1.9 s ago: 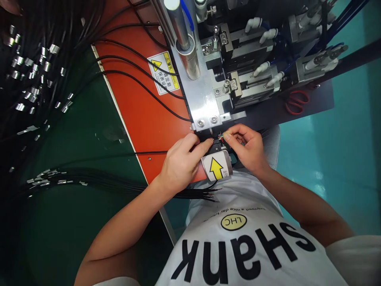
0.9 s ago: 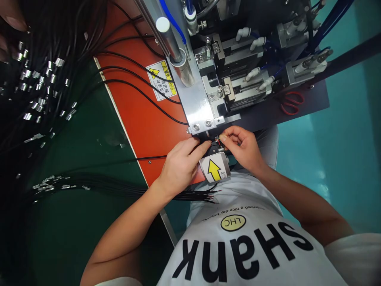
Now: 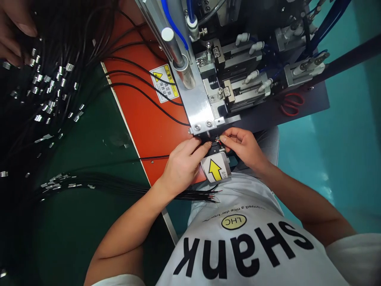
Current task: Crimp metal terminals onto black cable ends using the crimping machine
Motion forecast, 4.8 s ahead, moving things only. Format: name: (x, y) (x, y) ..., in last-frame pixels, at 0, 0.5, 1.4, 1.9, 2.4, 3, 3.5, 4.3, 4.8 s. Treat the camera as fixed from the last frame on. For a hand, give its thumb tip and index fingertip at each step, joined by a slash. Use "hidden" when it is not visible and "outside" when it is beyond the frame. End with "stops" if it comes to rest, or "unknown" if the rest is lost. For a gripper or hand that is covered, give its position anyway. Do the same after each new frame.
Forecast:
thin black cable: (134, 160) (130, 161) (134, 159) (133, 160) (133, 160) (127, 163) (120, 170) (79, 149) (73, 76)
left hand: (201, 152)/(212, 145) (201, 154)/(211, 145) (201, 153)/(212, 145) (202, 153)/(211, 145) (200, 151)/(208, 147) (192, 164)/(197, 149) (190, 174)/(190, 152) (34, 166)/(42, 157) (90, 174)/(92, 169)
right hand: (220, 137)/(222, 140) (218, 137)/(219, 138) (220, 144)/(220, 147) (223, 140)/(223, 142) (226, 137)/(223, 137) (217, 136)/(223, 143) (238, 134)/(230, 143) (260, 146)/(254, 147) (268, 147)/(260, 150)

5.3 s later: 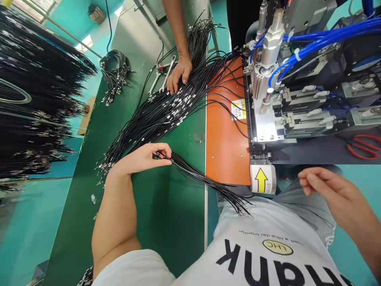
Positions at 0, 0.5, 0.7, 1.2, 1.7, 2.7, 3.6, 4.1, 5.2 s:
thin black cable: hidden (180, 164) (193, 150) (209, 151) (214, 152) (215, 154) stops
left hand: (172, 161)/(170, 158) (166, 147)/(166, 150) (230, 171)/(235, 164) (270, 171)/(273, 166) (272, 167)/(275, 166) (280, 164)/(278, 163) (272, 158)/(268, 161) stops
right hand: (309, 175)/(301, 177) (220, 201)/(210, 190) (246, 195)/(239, 173) (278, 170)/(277, 171) (285, 166)/(283, 167) (278, 166)/(277, 169) (273, 166)/(273, 167) (276, 162)/(275, 164) (274, 162)/(274, 163)

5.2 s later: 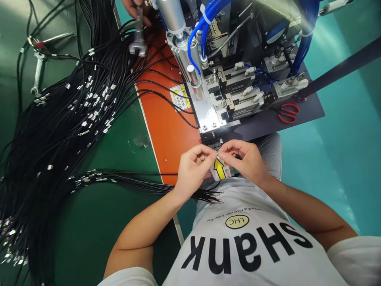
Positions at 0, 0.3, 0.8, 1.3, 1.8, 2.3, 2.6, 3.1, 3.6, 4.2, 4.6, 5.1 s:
thin black cable: (145, 174) (145, 173) (145, 174) (146, 174) (146, 173) (146, 173) (146, 173) (145, 173) (146, 166) (153, 148) stops
left hand: (218, 153)/(215, 158) (217, 153)/(214, 158) (217, 154)/(214, 158) (219, 154)/(215, 159) (219, 154)/(215, 159) (218, 154)/(214, 159) (217, 154)/(214, 159) (218, 154)/(215, 158) (212, 159)/(214, 156) (202, 149)/(212, 141) stops
right hand: (219, 155)/(220, 155) (219, 155)/(220, 155) (221, 154)/(221, 155) (219, 155)/(220, 156) (220, 155)/(220, 155) (220, 155)/(220, 155) (219, 155)/(221, 157) (222, 153)/(217, 150) (231, 152)/(231, 157) (222, 136)/(224, 139) stops

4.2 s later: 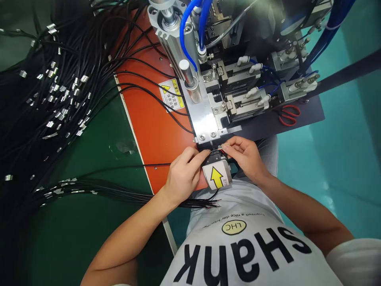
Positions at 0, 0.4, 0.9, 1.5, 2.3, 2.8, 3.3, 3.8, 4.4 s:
thin black cable: (138, 165) (141, 165) (143, 165) (143, 165) (145, 165) (144, 165) (148, 165) (143, 168) (140, 168)

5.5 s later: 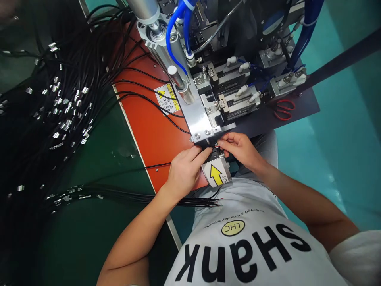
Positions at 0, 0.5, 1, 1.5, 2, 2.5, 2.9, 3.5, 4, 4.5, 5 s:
thin black cable: (141, 168) (136, 168) (133, 167) (124, 157) (107, 108) (119, 104) stops
thin black cable: hidden hidden hidden hidden hidden (98, 220) (103, 222) (117, 206) (120, 209) (119, 208) (118, 212)
left hand: (201, 158)/(210, 150) (194, 163)/(199, 155) (190, 178)/(193, 159) (156, 168)/(157, 148) (77, 144)/(81, 140) (59, 227)/(68, 229) (203, 194)/(208, 192) (214, 180)/(218, 177) (211, 176)/(215, 175) (211, 175)/(215, 172) (216, 172)/(214, 168)
right hand: (217, 141)/(221, 146) (217, 143)/(220, 148) (236, 138)/(228, 146) (250, 145)/(245, 146) unknown

